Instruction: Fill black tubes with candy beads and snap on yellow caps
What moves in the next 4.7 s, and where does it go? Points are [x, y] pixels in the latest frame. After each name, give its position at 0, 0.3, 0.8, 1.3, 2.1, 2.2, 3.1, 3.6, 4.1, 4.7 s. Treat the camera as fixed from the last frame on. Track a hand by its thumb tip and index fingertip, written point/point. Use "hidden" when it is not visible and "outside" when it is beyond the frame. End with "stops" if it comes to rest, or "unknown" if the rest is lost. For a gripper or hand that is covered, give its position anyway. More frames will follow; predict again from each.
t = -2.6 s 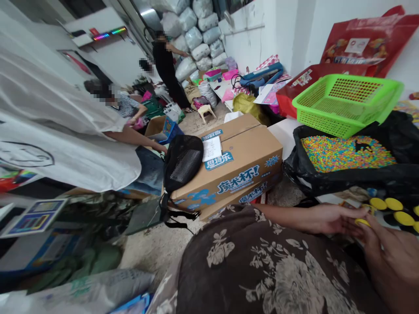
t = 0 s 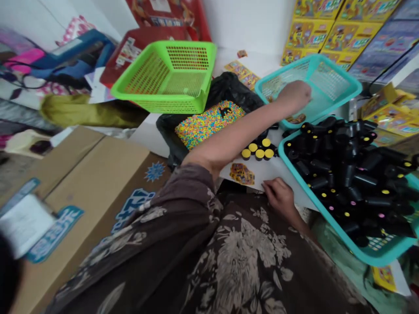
black tube with yellow cap: [245, 155] [245, 155] [245, 155] [245, 155] [245, 155] [245, 155] [245, 155] [249, 159] [230, 176] [229, 181]
yellow printed sticker label: hidden hidden hidden [248, 180] [246, 175] [246, 175] [235, 170] [225, 177] [226, 179] [226, 183]
left hand: [304, 95]/[300, 106] [252, 149]/[246, 152] unknown

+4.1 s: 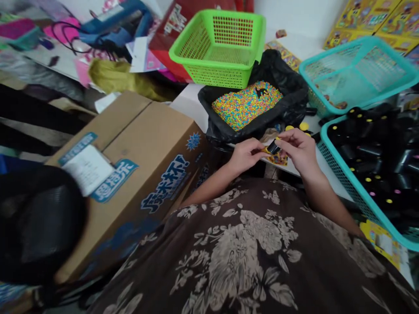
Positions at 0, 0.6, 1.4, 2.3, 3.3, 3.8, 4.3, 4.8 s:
yellow printed sticker label: [265, 151] [264, 155] [266, 158] [273, 160] [275, 143] [272, 140] [276, 141] [276, 142]
left hand: [273, 155]/[263, 155] [272, 163]/[270, 155] [271, 149]/[266, 152] [275, 151]/[278, 150] [276, 143]/[276, 146] [274, 138]/[275, 141] [274, 139]/[277, 144] [279, 141]/[277, 147]
right hand: [273, 141]/[279, 140] [271, 145]/[276, 142] [266, 145]/[271, 146] [272, 156]/[276, 148] [272, 155]/[276, 146] [272, 152]/[271, 143] [276, 152]/[277, 142] [275, 153]/[272, 147]

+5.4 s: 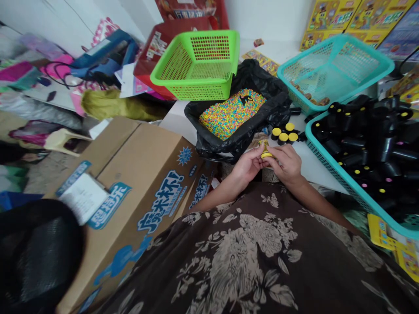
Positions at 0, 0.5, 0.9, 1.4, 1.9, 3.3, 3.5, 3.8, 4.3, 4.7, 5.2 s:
left hand: [266, 143]/[265, 148] [266, 145]/[266, 149] [266, 146]/[265, 150] [268, 148]/[266, 152] [269, 147]/[269, 151] [326, 96]/[329, 88] [330, 85]/[330, 83] [300, 113]/[292, 122] [261, 152]/[261, 152] [264, 149]/[264, 152] [274, 154]/[272, 154]
right hand: [266, 157]/[263, 150] [267, 157]/[265, 150] [267, 158]/[264, 149] [267, 158]/[262, 151] [268, 158]/[266, 151] [287, 164]/[283, 164] [288, 164]/[285, 165] [289, 162]/[288, 164] [278, 154]/[277, 156] [274, 156]/[274, 157] [272, 151]/[277, 154]

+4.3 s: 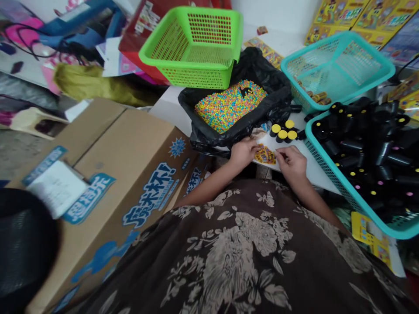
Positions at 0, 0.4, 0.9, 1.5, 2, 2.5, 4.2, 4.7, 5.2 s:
black tube with yellow cap: [282, 136] [282, 136] [282, 136] [282, 136] [282, 136] [286, 141] [275, 157] [276, 155] [280, 149]
yellow printed sticker label: hidden hidden [271, 150] [275, 149] [264, 147] [267, 148] [267, 165] [268, 164] [274, 157]
left hand: [258, 148]/[258, 148] [261, 145]/[261, 148] [272, 151]/[269, 151] [276, 149]/[273, 149] [270, 154]/[260, 154] [271, 151]/[265, 151] [273, 162]/[270, 157] [274, 154]/[275, 156] [273, 152]/[277, 158]
right hand: [275, 152]/[274, 154] [271, 153]/[271, 155] [271, 148]/[275, 152] [277, 147]/[282, 151] [272, 139]/[273, 137] [277, 138]/[282, 137] [269, 159]/[276, 154] [269, 160]/[273, 152] unknown

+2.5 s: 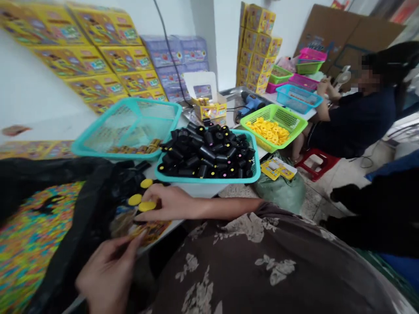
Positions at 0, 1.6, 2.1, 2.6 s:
black tube with yellow cap: [147, 208] [151, 230] [160, 221] [163, 209]
yellow printed sticker label: [137, 231] [156, 242] [163, 233] [167, 218]
left hand: [143, 230]/[140, 234] [153, 237]/[155, 230] [159, 219]/[164, 219] [160, 217]/[170, 215]
right hand: [133, 217]/[143, 206] [143, 243]/[153, 224] [153, 236]/[154, 221] unknown

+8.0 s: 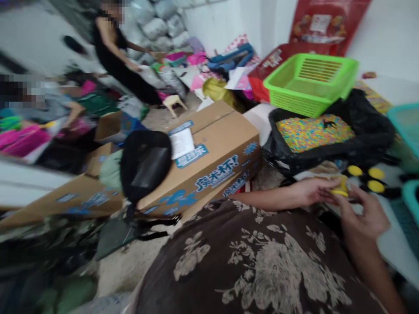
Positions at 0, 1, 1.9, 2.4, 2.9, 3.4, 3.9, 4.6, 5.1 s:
left hand: [338, 184]/[340, 187] [335, 178]/[341, 182] [344, 180]/[340, 186] [346, 178]/[342, 184] [345, 178]/[341, 184] [346, 181]/[341, 187] [346, 180]/[342, 187] [344, 179]/[341, 186] [349, 183]/[341, 187]
right hand: [334, 189]/[340, 183] [337, 190]/[338, 182] [339, 193]/[334, 187] [341, 191]/[342, 184] [337, 192]/[335, 185] [339, 192]/[336, 185] [340, 192]/[340, 184] [342, 193]/[341, 184] [340, 196]/[341, 190]

